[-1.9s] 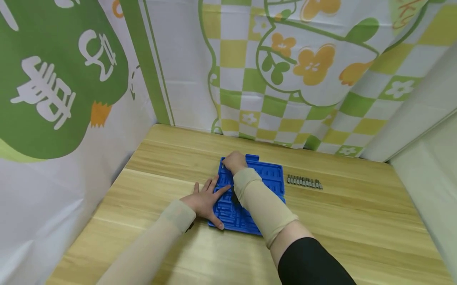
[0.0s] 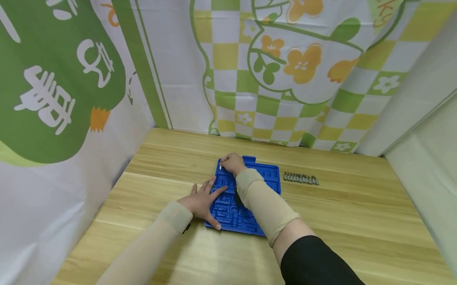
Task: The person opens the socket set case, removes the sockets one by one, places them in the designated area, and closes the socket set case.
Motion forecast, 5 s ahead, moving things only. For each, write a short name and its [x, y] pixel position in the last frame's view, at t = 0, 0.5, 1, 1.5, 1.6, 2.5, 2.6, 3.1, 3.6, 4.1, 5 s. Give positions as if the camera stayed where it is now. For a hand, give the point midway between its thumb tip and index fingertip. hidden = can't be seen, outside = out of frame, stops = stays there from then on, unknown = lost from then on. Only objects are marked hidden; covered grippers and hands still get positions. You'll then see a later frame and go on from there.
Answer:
small silver socket: [220, 167] [232, 164] [244, 165] [280, 159] [288, 160] [323, 181] stops
right hand: [224, 162] [235, 159] [248, 161] [285, 154] [292, 155] [325, 177] [324, 178] [322, 177] [308, 173] [289, 199] [286, 215]

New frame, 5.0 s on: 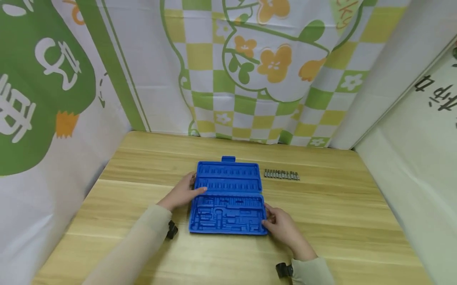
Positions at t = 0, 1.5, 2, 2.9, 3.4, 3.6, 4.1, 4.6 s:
blue plastic socket set case: [228, 196] [229, 197] [230, 202] [232, 206] [232, 206] [231, 205] [231, 195] [232, 196]
left hand: [205, 179] [199, 163] [201, 179] [207, 209] [211, 214] [215, 214] [218, 204] [222, 198]
right hand: [266, 211] [266, 210] [267, 209] [270, 208] [254, 218] [247, 217] [239, 207] [246, 204]

